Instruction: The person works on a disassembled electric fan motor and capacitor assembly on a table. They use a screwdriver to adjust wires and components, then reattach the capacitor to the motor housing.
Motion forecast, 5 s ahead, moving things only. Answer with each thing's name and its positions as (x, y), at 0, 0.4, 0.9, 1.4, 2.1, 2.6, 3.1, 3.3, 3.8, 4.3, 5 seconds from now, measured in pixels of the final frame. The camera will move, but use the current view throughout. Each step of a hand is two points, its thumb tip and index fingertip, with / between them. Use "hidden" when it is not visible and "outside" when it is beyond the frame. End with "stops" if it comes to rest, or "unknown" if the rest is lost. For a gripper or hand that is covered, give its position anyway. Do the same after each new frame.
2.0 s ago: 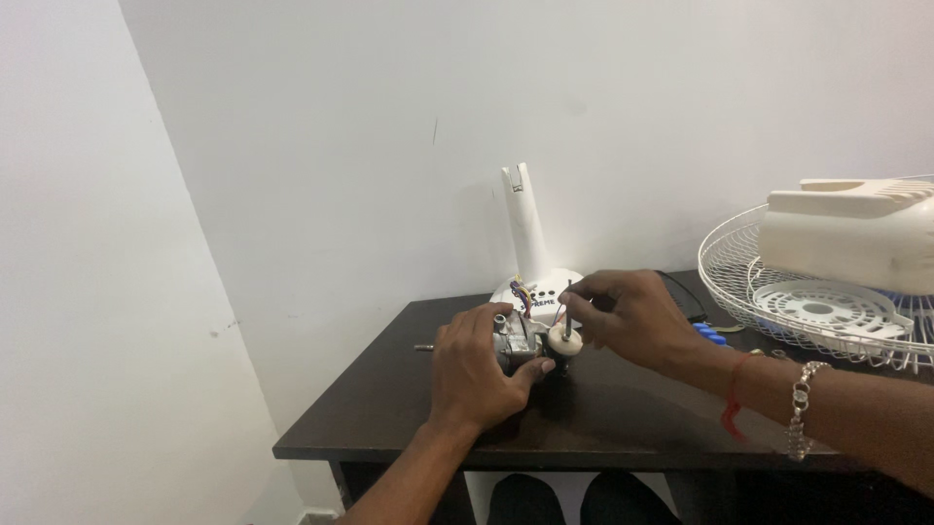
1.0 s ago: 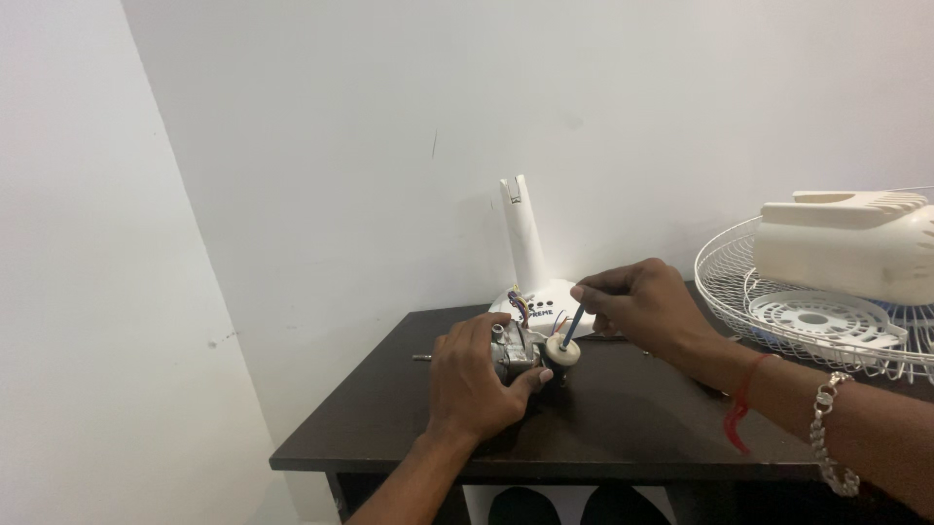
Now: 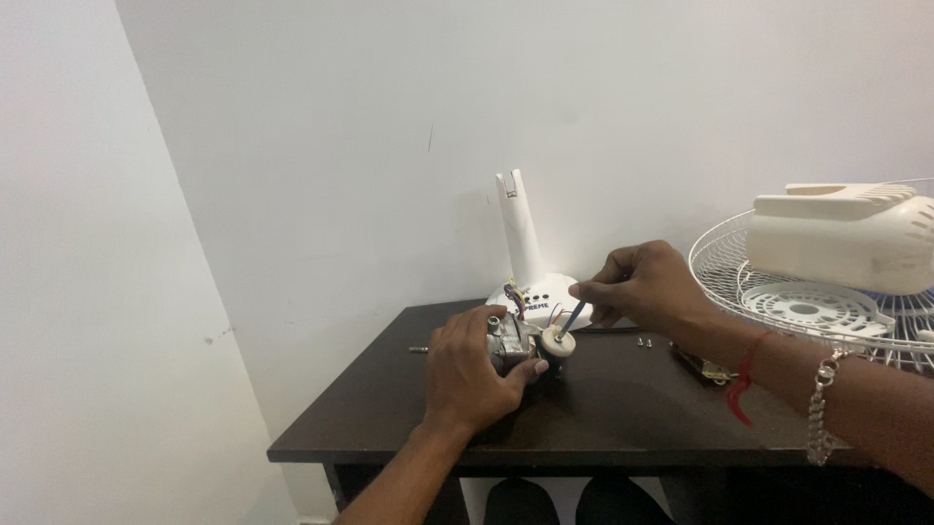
right hand: (581, 293)/(599, 301) (569, 290)/(579, 292) (586, 290)/(591, 288) (579, 296)/(568, 303) (580, 317)/(589, 314) (577, 318)/(587, 315) (584, 330)/(601, 325) (571, 322)/(580, 321) (576, 320)/(573, 311) (582, 334)/(592, 328) (568, 331)/(570, 322)

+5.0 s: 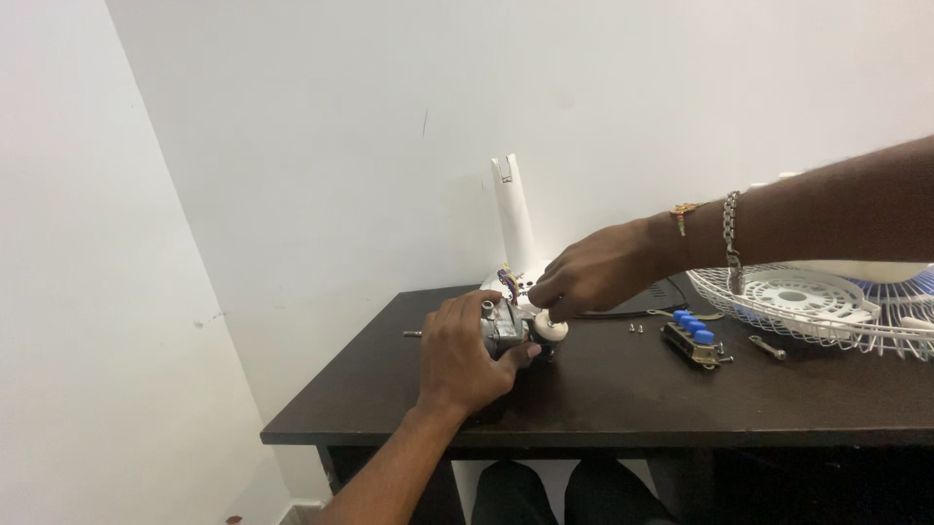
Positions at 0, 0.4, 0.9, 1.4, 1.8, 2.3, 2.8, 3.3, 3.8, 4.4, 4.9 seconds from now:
thin blue screwdriver tool: (555, 313) (553, 311) (558, 316) (559, 314) (560, 313) (554, 317) (554, 318) (552, 321) (550, 320) (559, 317) (615, 351)
right hand: (563, 318)/(566, 309) (552, 314)/(556, 310) (561, 306)/(591, 303) (543, 308)/(574, 307) (573, 312)/(573, 302) (569, 320)/(589, 301) (561, 308)/(577, 313) (559, 309)/(586, 308) (556, 311)/(586, 312) (573, 311)/(583, 313) (625, 334)/(629, 338)

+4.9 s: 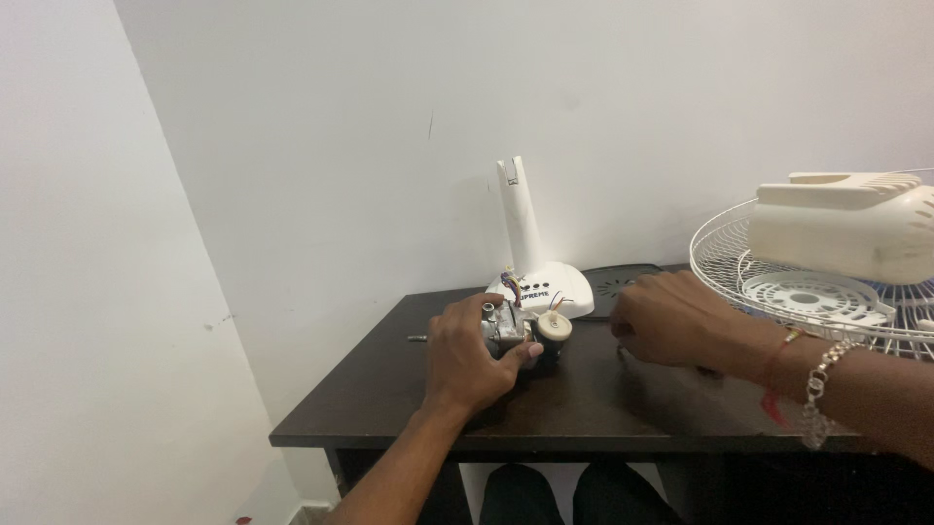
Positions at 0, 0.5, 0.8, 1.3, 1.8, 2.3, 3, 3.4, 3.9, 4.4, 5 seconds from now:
thin blue screwdriver tool: (620, 350) (647, 372) stops
left hand: (542, 351)/(497, 304) (539, 353)/(498, 303) (541, 353)/(498, 303) (543, 357)/(502, 306) (547, 359)/(502, 304) (549, 374)/(512, 307) (549, 371)/(509, 308) (545, 366)/(507, 305) stops
right hand: (630, 333)/(634, 337) (564, 353)/(553, 299) (563, 348)/(556, 305) (544, 343)/(568, 319) (556, 352)/(555, 323) (554, 312)/(571, 325) (554, 318)/(568, 318) (559, 311)/(563, 307) (558, 332)/(559, 319) (558, 336)/(547, 315) (560, 343)/(548, 315)

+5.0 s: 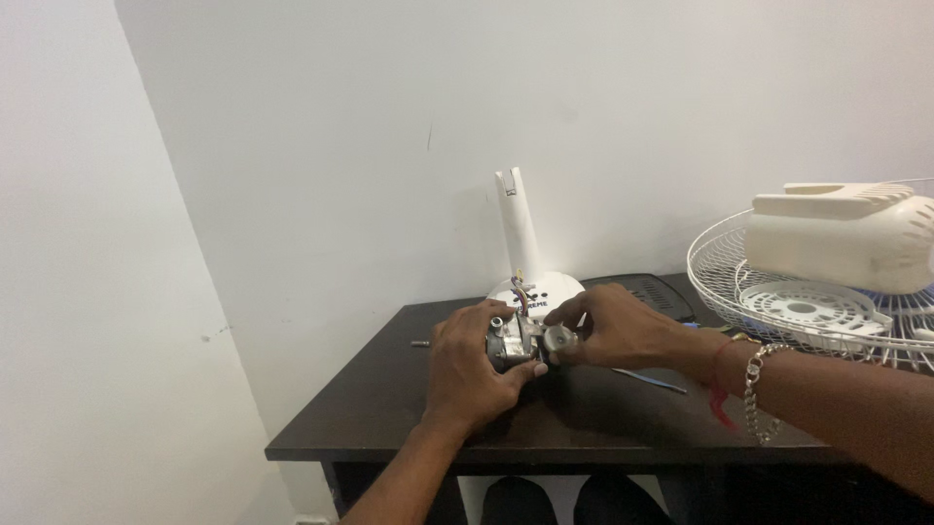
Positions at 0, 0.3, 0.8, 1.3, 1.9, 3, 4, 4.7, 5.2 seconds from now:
thin blue screwdriver tool: (649, 381) (649, 381) (649, 381) (649, 381) (649, 381) (643, 374) (552, 309) (540, 300) (536, 299)
left hand: (549, 372)/(512, 313) (547, 367)/(510, 312) (547, 369)/(512, 313) (540, 362)/(500, 311) (530, 381)/(484, 304) (550, 337)/(484, 309) (556, 332)/(486, 322) stops
right hand: (564, 352)/(552, 324) (561, 366)/(552, 326) (559, 355)/(579, 343) (559, 344)/(582, 323) (548, 366)/(542, 312) (639, 365)/(653, 361) (556, 300)/(559, 296) (534, 281)/(551, 281) (526, 283)/(543, 283)

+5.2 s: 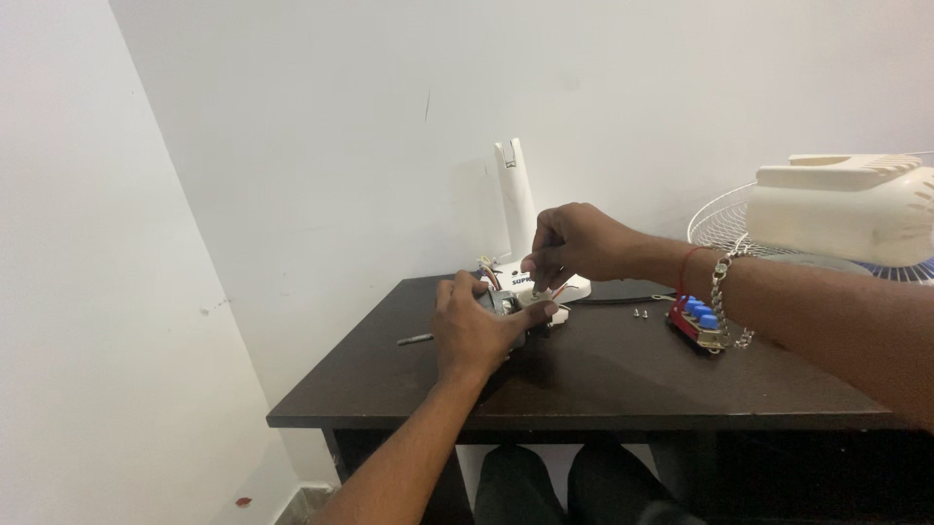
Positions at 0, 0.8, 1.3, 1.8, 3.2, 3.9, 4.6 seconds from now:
fan motor assembly with white gear wheel: (504, 309) (506, 309) (507, 310) (506, 309) (504, 317) (491, 318) (497, 327)
thin blue screwdriver tool: (536, 274) (533, 268) (568, 263) hidden (662, 359) stops
left hand: (557, 309)/(485, 301) (558, 310)/(484, 301) (555, 310)/(485, 300) (552, 310)/(485, 301) (523, 348)/(478, 290) (510, 362)/(476, 279) (519, 358)/(475, 287)
right hand: (526, 259)/(543, 259) (523, 273)/(525, 242) (561, 246)/(559, 240) (614, 359)/(610, 346) (553, 333)/(557, 309) (551, 321)/(537, 304) (556, 340)/(546, 300)

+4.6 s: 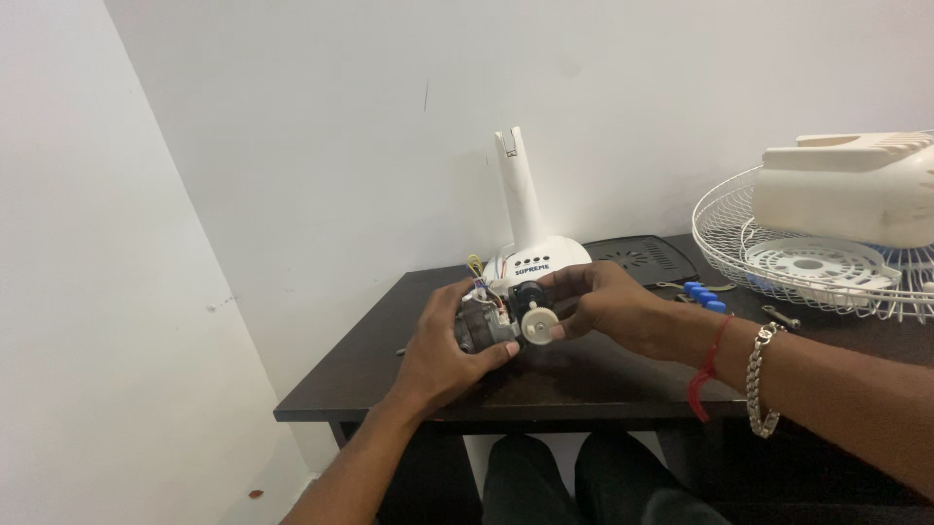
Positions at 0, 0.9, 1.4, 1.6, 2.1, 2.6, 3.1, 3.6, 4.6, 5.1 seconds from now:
fan motor assembly with white gear wheel: (496, 321) (499, 317) (486, 310) (484, 306) (475, 304) stops
thin blue screwdriver tool: (661, 348) (661, 348) (661, 348) (661, 348) (643, 328) (658, 336) stops
switch block with blue buttons: (703, 299) (703, 299) (703, 299) (703, 299) (703, 299) (703, 299) (703, 299) (703, 299) (702, 280) (685, 295)
left hand: (519, 351)/(473, 280) (520, 356)/(482, 268) (506, 335)/(465, 285) (500, 333)/(458, 282) (493, 330)/(437, 272) (495, 334)/(447, 277) (498, 337)/(450, 278) (497, 338)/(448, 280) stops
right hand: (556, 332)/(545, 291) (554, 344)/(533, 292) (594, 307)/(590, 269) (633, 317)/(637, 289) (652, 338)/(647, 318) (781, 292)/(771, 245) (793, 341)/(789, 316) (778, 340)/(781, 316) (706, 297)/(723, 280) (683, 308)/(704, 292)

